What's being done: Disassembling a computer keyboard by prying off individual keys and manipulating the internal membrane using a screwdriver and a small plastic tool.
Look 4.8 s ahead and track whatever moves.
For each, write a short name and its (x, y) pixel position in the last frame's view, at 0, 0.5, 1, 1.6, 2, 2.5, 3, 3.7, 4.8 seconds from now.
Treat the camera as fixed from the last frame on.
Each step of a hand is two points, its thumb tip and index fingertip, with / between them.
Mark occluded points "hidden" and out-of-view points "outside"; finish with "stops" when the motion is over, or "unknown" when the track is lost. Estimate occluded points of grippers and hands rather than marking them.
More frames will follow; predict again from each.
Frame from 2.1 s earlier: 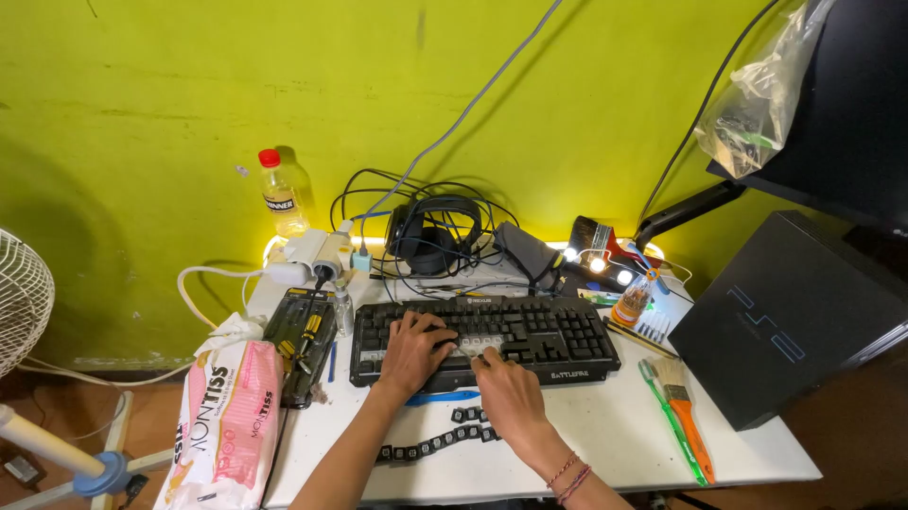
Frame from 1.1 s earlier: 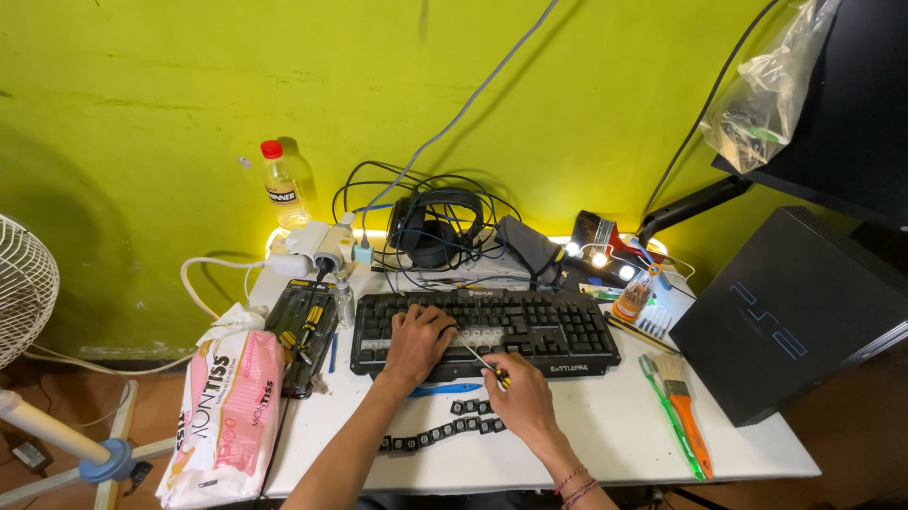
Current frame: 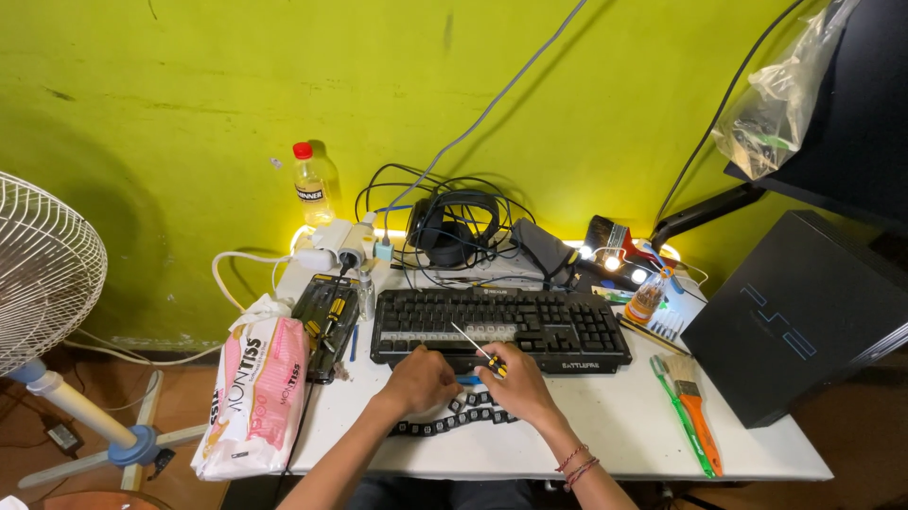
yellow and black screwdriver: (487, 356) (496, 354) (489, 344) (496, 348) (494, 348) (495, 366) (499, 362) (490, 351) (467, 373)
left hand: (462, 394)/(455, 395) (440, 319)/(445, 310) (439, 329)/(455, 322) (442, 328)/(456, 324) (442, 326)/(456, 323) (457, 331)/(456, 319) (456, 328)/(455, 318) (448, 368)/(440, 372) (444, 416)/(443, 408)
right hand: (480, 369)/(478, 352) (499, 359)/(487, 347) (498, 352)/(490, 347) (497, 355)/(488, 347) (496, 353)/(486, 345) (491, 369)/(484, 350) (494, 366)/(485, 351) (483, 366)/(487, 363) (463, 411)/(465, 396)

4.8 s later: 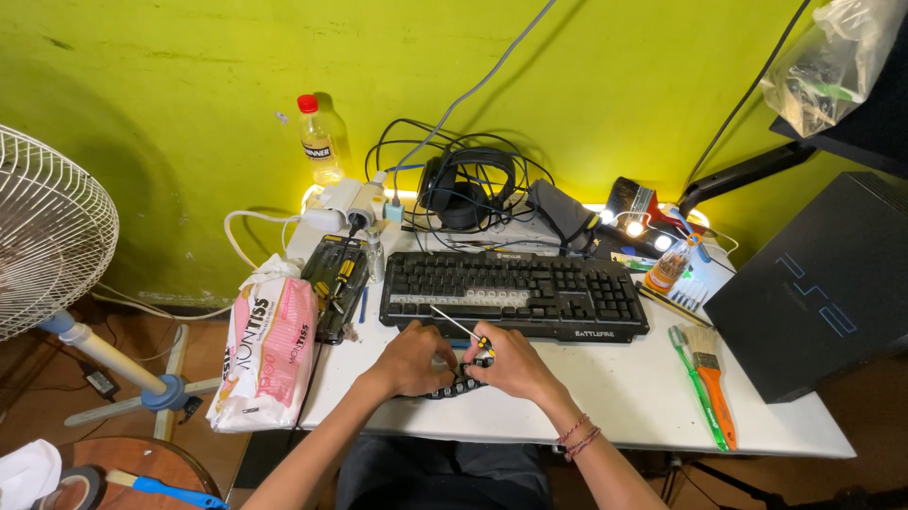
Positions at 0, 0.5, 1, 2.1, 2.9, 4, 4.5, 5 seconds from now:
yellow and black screwdriver: (475, 337) (488, 325) (500, 315) (484, 317) (482, 316) (491, 311) (504, 321) (503, 318)
left hand: (451, 379)/(450, 370) (451, 352)/(451, 346) (428, 281)/(447, 272) (448, 288)/(455, 284) stops
right hand: (470, 374)/(473, 360) (485, 328)/(481, 322) (490, 313)/(482, 309) (484, 319)/(480, 317) (484, 325)/(484, 322) (495, 312)/(492, 309) stops

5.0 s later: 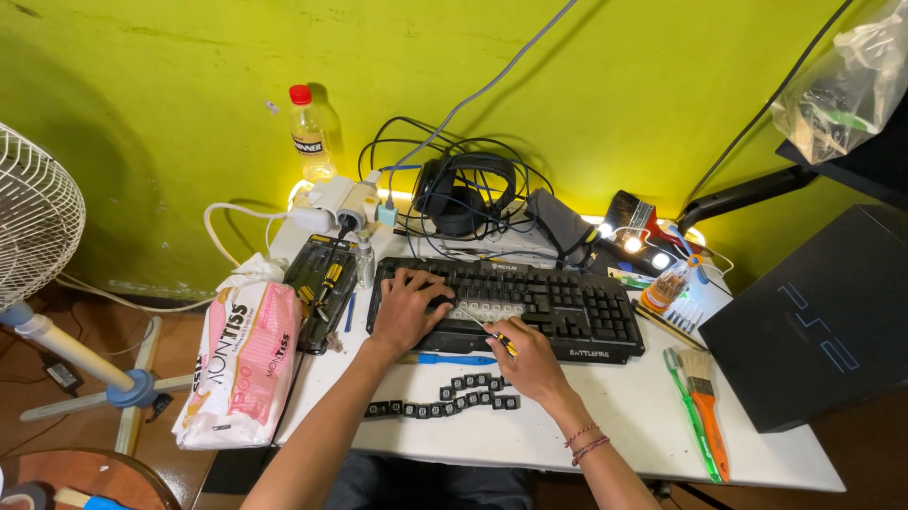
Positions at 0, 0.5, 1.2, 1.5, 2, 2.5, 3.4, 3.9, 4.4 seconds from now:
yellow and black screwdriver: (499, 337) (496, 336) (498, 336) (493, 334) (492, 335) (499, 338) (451, 323) (444, 342) (443, 345)
black keycap: hidden hidden hidden hidden hidden hidden (415, 328) (419, 339) (422, 346)
left hand: (449, 302)/(447, 297) (449, 304)/(448, 298) (448, 303)/(445, 298) (448, 303)/(444, 298) (454, 305)/(447, 299) (451, 304)/(446, 296) (433, 338)/(437, 325) (437, 358)/(434, 342) (438, 362)/(433, 348)
right hand: (492, 338)/(483, 333) (492, 339)/(481, 333) (495, 336)/(483, 330) (492, 336)/(481, 331) (491, 339)/(482, 332) (493, 338)/(485, 329) (442, 332)/(446, 320) (437, 347)/(432, 341) (430, 348)/(428, 351)

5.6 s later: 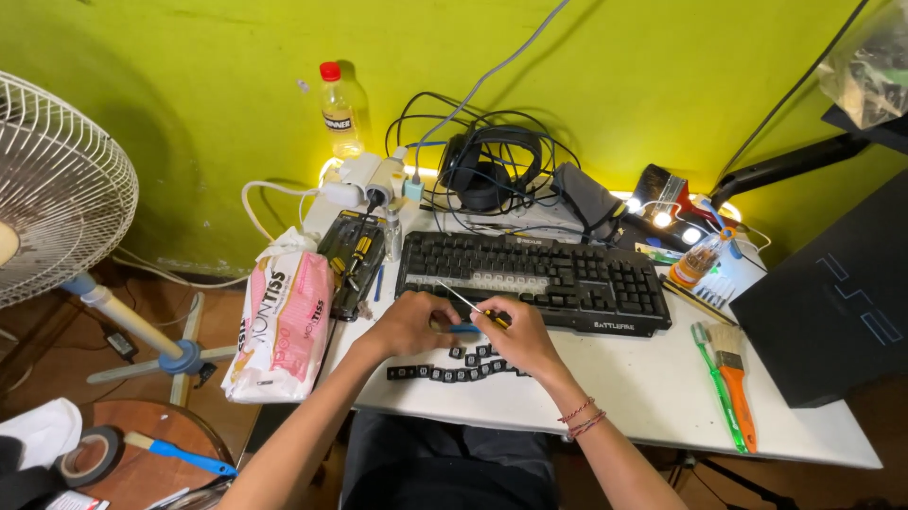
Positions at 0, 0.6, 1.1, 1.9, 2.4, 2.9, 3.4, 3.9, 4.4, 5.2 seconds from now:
yellow and black screwdriver: (484, 313) (519, 303) (501, 303) (500, 302) (513, 310) (513, 306) stops
left hand: (457, 343)/(456, 328) (452, 275)/(458, 267) (462, 273)/(463, 266) stops
right hand: (473, 316)/(471, 311) (510, 305)/(506, 292) (501, 304)/(496, 297) (504, 305)/(498, 298) (506, 307)/(498, 297) (506, 306)/(500, 301) (510, 306)/(504, 302) stops

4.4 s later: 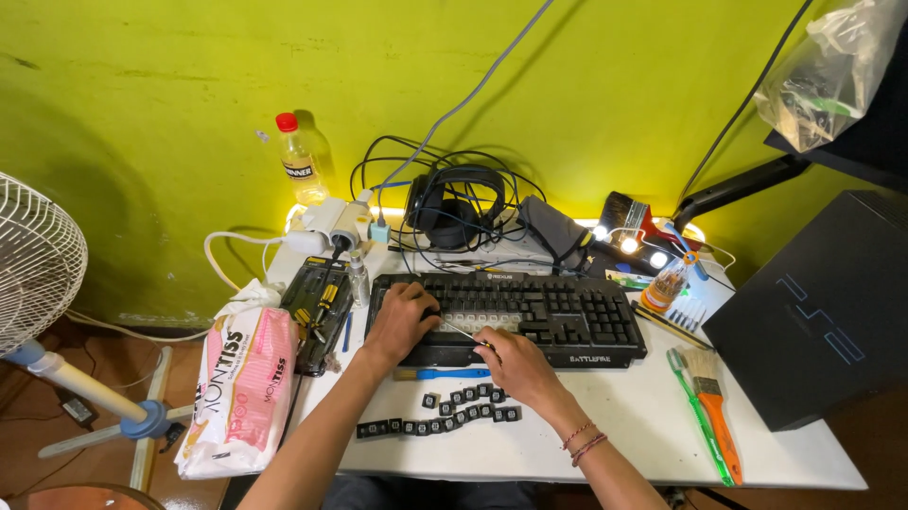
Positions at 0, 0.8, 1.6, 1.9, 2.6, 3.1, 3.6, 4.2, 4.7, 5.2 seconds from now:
yellow and black screwdriver: (481, 341) (480, 340) (473, 344) (471, 345) (452, 348) (450, 355) (450, 357) (451, 353) (466, 357) (465, 358)
left hand: (438, 316)/(435, 311) (436, 318)/(432, 306) (428, 319)/(430, 311) (428, 320)/(430, 313) (426, 320)/(431, 308) (428, 320)/(436, 308) (433, 320)/(437, 308) (433, 320)/(436, 306) (433, 314)/(431, 306) (422, 336)/(417, 336)
right hand: (479, 344)/(477, 347) (478, 343)/(474, 349) (474, 347)/(471, 339) (473, 353)/(472, 344) (458, 367)/(458, 354) (449, 367)/(452, 351) (446, 366)/(453, 356) (450, 368)/(455, 359) (466, 365)/(467, 356) (464, 364)/(464, 352)

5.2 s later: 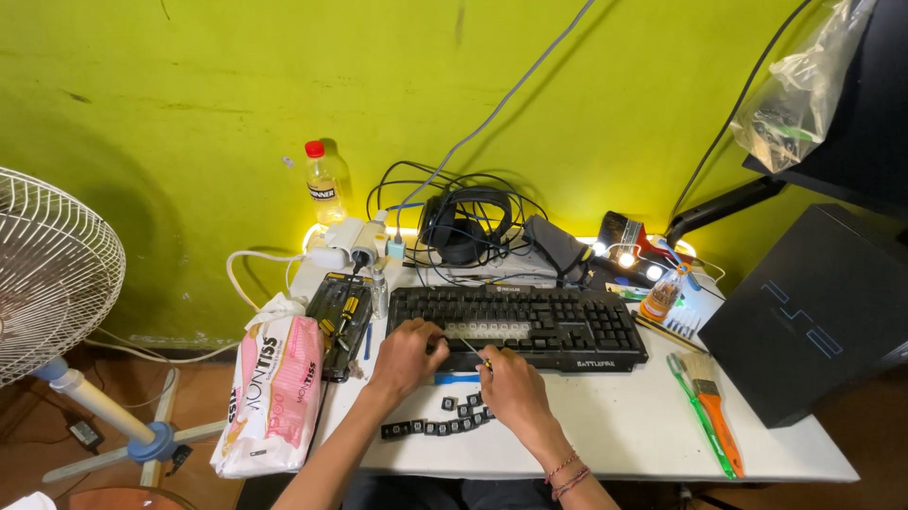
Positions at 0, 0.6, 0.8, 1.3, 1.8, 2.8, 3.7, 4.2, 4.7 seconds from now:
yellow and black screwdriver: (484, 361) (486, 360) (487, 359) (487, 359) (488, 361) (478, 353) (469, 346) (470, 352) (477, 351)
black keycap: (433, 344) (432, 377) (439, 381) (441, 386) (428, 386) (439, 403) stops
left hand: (443, 341)/(438, 342) (439, 379)/(437, 385) (440, 380)/(440, 384) (441, 379)/(448, 382) (439, 393)/(444, 391) (432, 322)/(441, 311) stops
right hand: (483, 367)/(482, 356) (485, 366)/(484, 354) (486, 365)/(484, 354) (486, 366)/(485, 353) (486, 365)/(484, 353) (473, 355)/(470, 342) stops

